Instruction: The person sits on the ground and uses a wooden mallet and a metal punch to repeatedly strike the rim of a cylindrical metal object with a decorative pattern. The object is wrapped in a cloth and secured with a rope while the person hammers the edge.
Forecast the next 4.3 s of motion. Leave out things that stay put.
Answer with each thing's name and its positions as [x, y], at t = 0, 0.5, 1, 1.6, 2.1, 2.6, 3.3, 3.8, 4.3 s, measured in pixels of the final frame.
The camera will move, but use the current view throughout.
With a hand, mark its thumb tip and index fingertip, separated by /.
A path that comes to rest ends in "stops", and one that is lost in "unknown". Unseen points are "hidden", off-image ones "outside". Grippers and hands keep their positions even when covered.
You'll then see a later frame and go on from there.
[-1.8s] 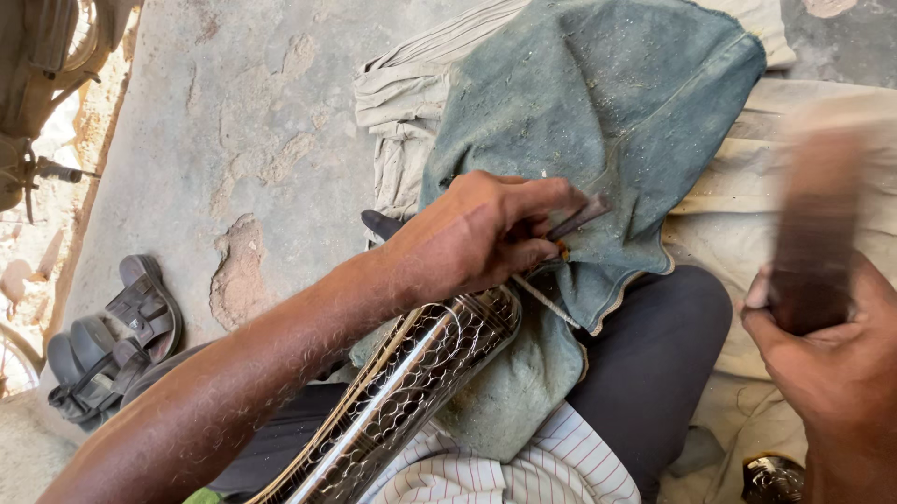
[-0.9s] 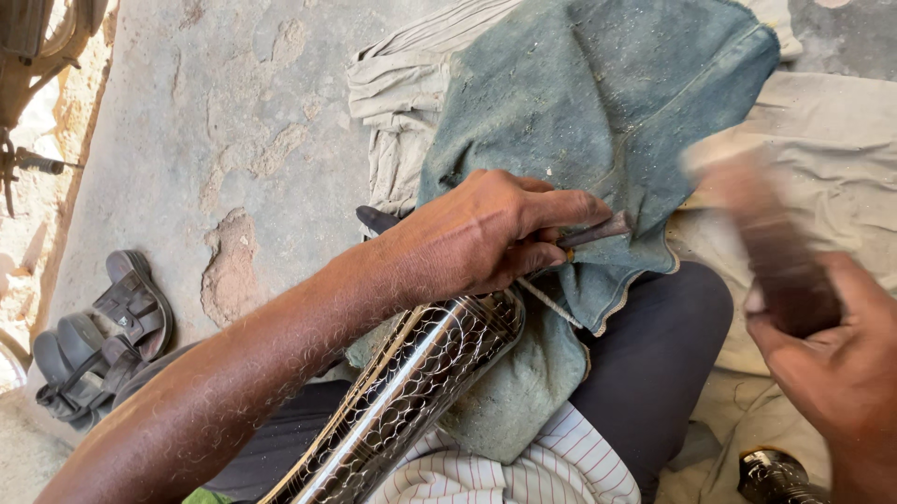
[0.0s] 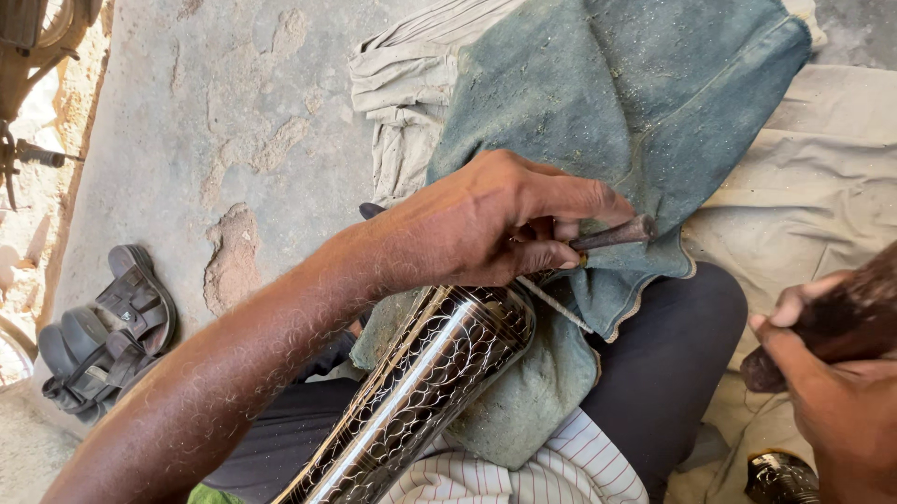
wooden mallet: [841, 319] [852, 268] [849, 286] [735, 287] [838, 363] [888, 236] [695, 152] [686, 135] [691, 153]
metal punch: [612, 235] [612, 238] [618, 245] [618, 248] [613, 210] [567, 187] [571, 185] stops
left hand: [584, 272]/[644, 210] [576, 272]/[638, 218] [577, 276]/[645, 226] [574, 268]/[638, 230] [603, 239]/[653, 183] [552, 237]/[568, 174] [560, 232]/[569, 174] [560, 234]/[577, 163] [559, 236]/[576, 173]
right hand: [767, 317]/[804, 298] [748, 320]/[777, 293] [750, 343]/[773, 317] [734, 352]/[753, 312] [756, 333]/[803, 308] [804, 280]/[852, 217] [788, 231]/[729, 141] [765, 218]/[738, 127] [765, 239]/[721, 148]

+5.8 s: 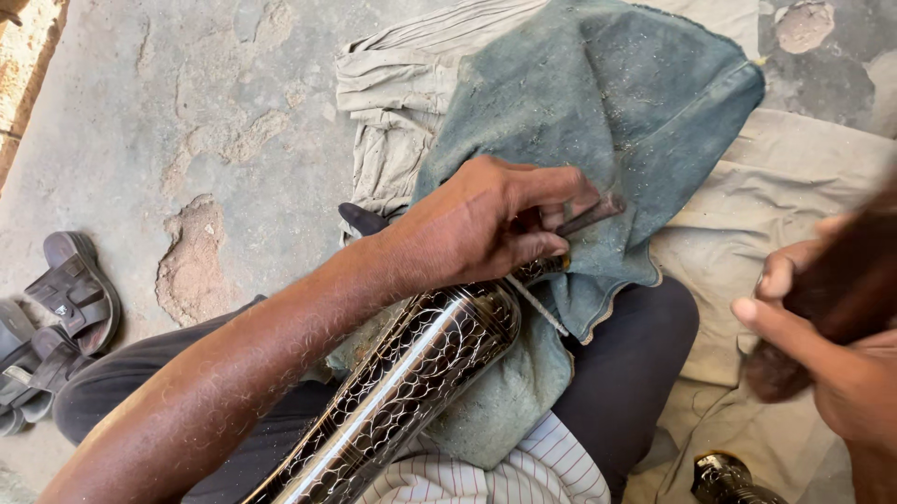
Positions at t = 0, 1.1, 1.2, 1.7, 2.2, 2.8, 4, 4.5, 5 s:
wooden mallet: [841, 287] [669, 194] [804, 166] [845, 181] [683, 167] [844, 153] [704, 228] [742, 167] [664, 154]
metal punch: [589, 217] [591, 220] [591, 219] [593, 218] [593, 221] [596, 222] [590, 231] [565, 191] [568, 193]
left hand: [566, 256]/[588, 203] [571, 254]/[599, 195] [571, 252]/[604, 189] [578, 253]/[612, 188] [566, 257]/[599, 194] [582, 257]/[617, 196] [571, 258]/[616, 205] [549, 239]/[575, 171] [549, 242]/[577, 169]
right hand: [762, 315]/[819, 251] [746, 303]/[737, 233] [747, 255]/[797, 200] [746, 258]/[783, 205] [730, 283]/[746, 220] [719, 270]/[758, 206] [728, 300]/[769, 243] [757, 284]/[784, 236] [753, 259]/[731, 189]

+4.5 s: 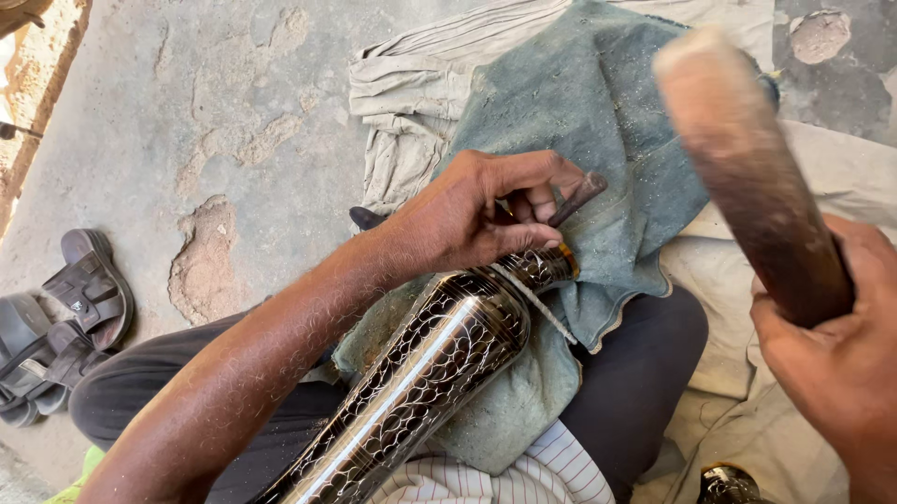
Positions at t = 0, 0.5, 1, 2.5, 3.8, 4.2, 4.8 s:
wooden mallet: [754, 179] [675, 166] [778, 142] [856, 159] [851, 335] [793, 317] [610, 297]
metal punch: [576, 202] [579, 203] [584, 206] [588, 208] [585, 207] [433, 115] [218, 496]
left hand: [559, 248]/[586, 182] [559, 252]/[588, 180] [560, 247]/[592, 182] [566, 245]/[604, 187] [558, 241]/[594, 184] [427, 189]/[426, 130] [223, 502]/[247, 494]
right hand: [768, 297]/[795, 250] [764, 273]/[742, 202] [749, 248]/[772, 200] [748, 254]/[787, 211] [797, 300]/[815, 248] [673, 358]/[709, 333] [551, 347]/[568, 300]

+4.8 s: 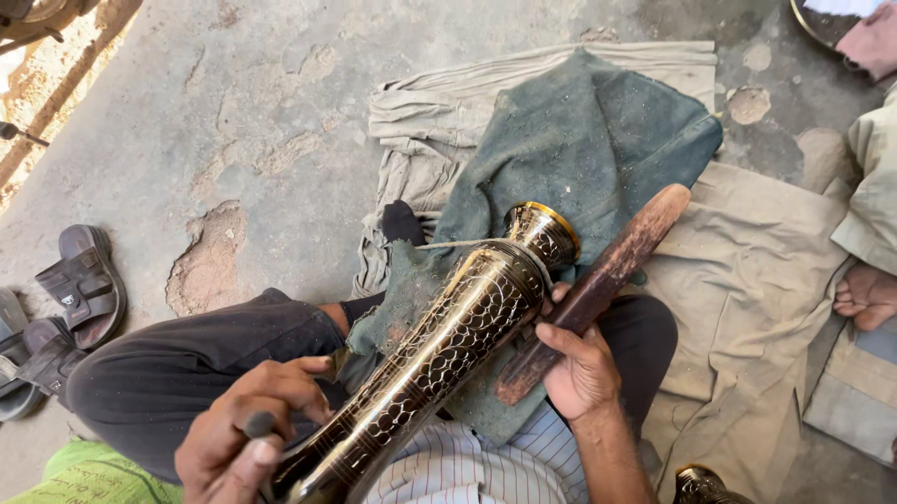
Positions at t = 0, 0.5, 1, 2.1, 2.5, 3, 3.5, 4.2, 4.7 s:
wooden mallet: [596, 291] [602, 285] [586, 274] [742, 312] [782, 249] [693, 195] [685, 230] [699, 222] [697, 220]
metal punch: [262, 431] [270, 343] hidden [560, 211] [560, 204] [564, 207] [571, 206] [576, 207] [577, 211]
patterned metal vase: [428, 357] [455, 323] [489, 295] [407, 363] [414, 367] [419, 372] [425, 374] [429, 370] [433, 370]
left hand: [269, 434]/[285, 435] [281, 351]/[304, 345] [395, 409]/[392, 403] [551, 244]/[559, 217] [550, 240]/[561, 203] [550, 244]/[563, 201] [552, 243]/[578, 186] [562, 247]/[589, 180] [560, 253]/[594, 192]
right hand: [545, 334]/[559, 296] [550, 301]/[566, 280] [575, 241]/[565, 237] [655, 339]/[696, 290] [703, 284]/[746, 245] [726, 268]/[726, 230] [725, 286]/[730, 249] [745, 307]/[732, 270] [739, 298]/[744, 266]

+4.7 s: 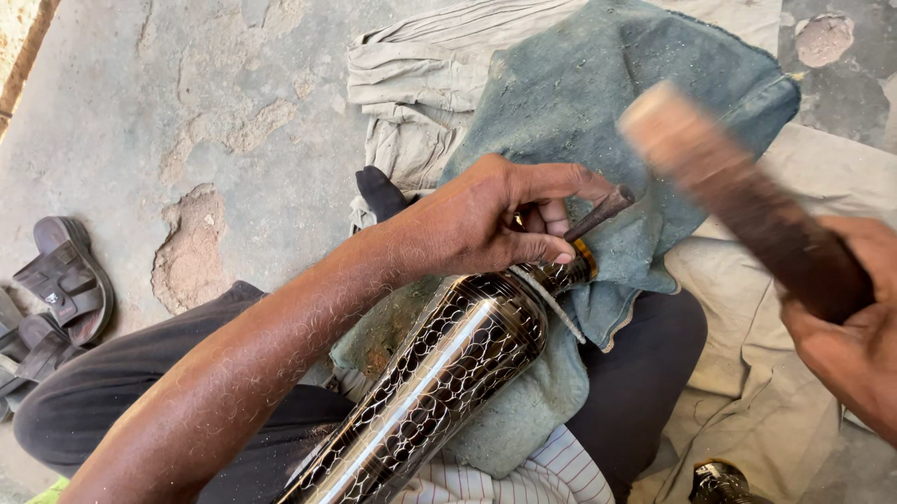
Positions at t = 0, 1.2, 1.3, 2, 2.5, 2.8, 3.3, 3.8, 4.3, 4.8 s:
wooden mallet: [747, 203] [731, 157] [861, 86] [763, 150] [861, 69] [719, 83] outside [888, 266] [823, 176] outside
metal punch: [597, 216] [565, 186] [568, 185] [564, 185] [555, 174] [553, 177] [560, 177] [598, 198] [605, 198] [609, 201]
left hand: [574, 269]/[620, 191] [554, 240]/[571, 173] [558, 240]/[574, 176] [557, 233]/[575, 168] [553, 226]/[558, 155] [551, 229]/[550, 179] [554, 228]/[562, 158] [579, 247]/[603, 187] [579, 250]/[614, 172] [583, 246]/[621, 171]
right hand: [793, 300]/[803, 262] [797, 229]/[781, 196] [797, 220]/[783, 186] [816, 238]/[798, 219] [818, 189]/[793, 157] [812, 186]/[767, 142] [799, 145]/[789, 89] [850, 157]/[842, 155] [843, 303]/[844, 250] [865, 274]/[895, 229]

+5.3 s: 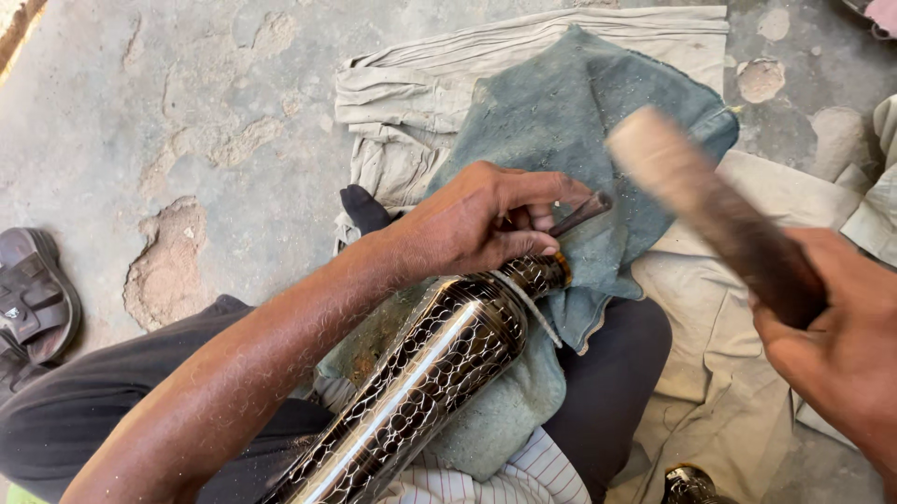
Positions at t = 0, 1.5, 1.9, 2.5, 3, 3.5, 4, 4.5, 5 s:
wooden mallet: [719, 217] [793, 312] [739, 371] [703, 326] [686, 313] [706, 311] [696, 318] [723, 319] [668, 319]
metal punch: [580, 216] [591, 252] [595, 277] [605, 278] [602, 277] [605, 279] [600, 280] stops
patterned metal vase: [411, 378] [398, 402] [389, 417] [381, 423] [381, 417] [384, 422] [385, 412] stops
left hand: [561, 257]/[597, 197] [566, 279]/[603, 236] [568, 295]/[599, 266] [566, 284]/[619, 260] [569, 270]/[615, 257] [572, 284]/[623, 261] [568, 286]/[619, 260] [570, 277]/[615, 255] [561, 265]/[606, 256]
right hand: [753, 302]/[768, 267] [694, 318]/[733, 304] [641, 399]/[694, 362] [666, 393]/[685, 361] [663, 382]/[689, 344] [663, 374]/[683, 340] [658, 371]/[681, 346] [653, 383]/[670, 353] [651, 379]/[671, 349]

